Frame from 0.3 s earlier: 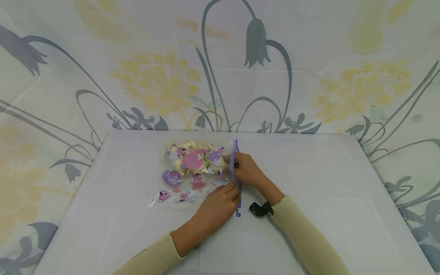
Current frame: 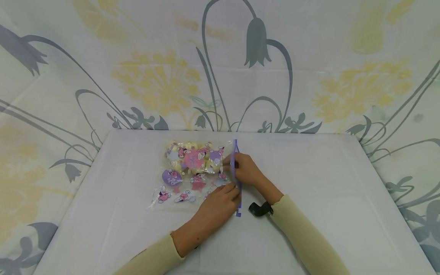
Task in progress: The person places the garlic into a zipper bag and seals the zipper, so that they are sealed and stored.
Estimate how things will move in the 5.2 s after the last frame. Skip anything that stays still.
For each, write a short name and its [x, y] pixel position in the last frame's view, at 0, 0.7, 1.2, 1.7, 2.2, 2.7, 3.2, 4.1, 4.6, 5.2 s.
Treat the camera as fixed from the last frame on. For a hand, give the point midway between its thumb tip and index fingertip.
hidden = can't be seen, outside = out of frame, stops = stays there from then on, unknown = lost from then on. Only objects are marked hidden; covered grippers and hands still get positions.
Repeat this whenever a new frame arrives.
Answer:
left hand: [238, 197] [238, 197] [238, 196] [239, 198] [244, 203] [237, 223] [238, 225] [245, 231] [241, 214] [242, 211]
right hand: [226, 166] [227, 163] [237, 167] [242, 174] [248, 184] [245, 202] [241, 211] stops

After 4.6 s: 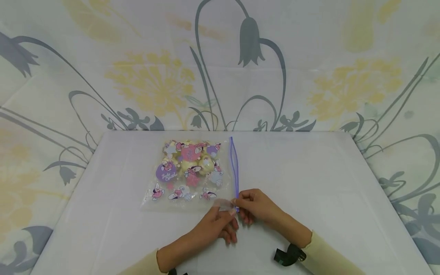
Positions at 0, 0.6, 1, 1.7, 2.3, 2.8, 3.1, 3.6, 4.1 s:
left hand: [238, 211] [239, 208] [239, 210] [238, 210] [239, 210] [238, 210] [238, 211] [238, 211] [240, 226]
right hand: [238, 206] [240, 206] [238, 209] [239, 188] [237, 164] [236, 149] [236, 141] [236, 139] [239, 143]

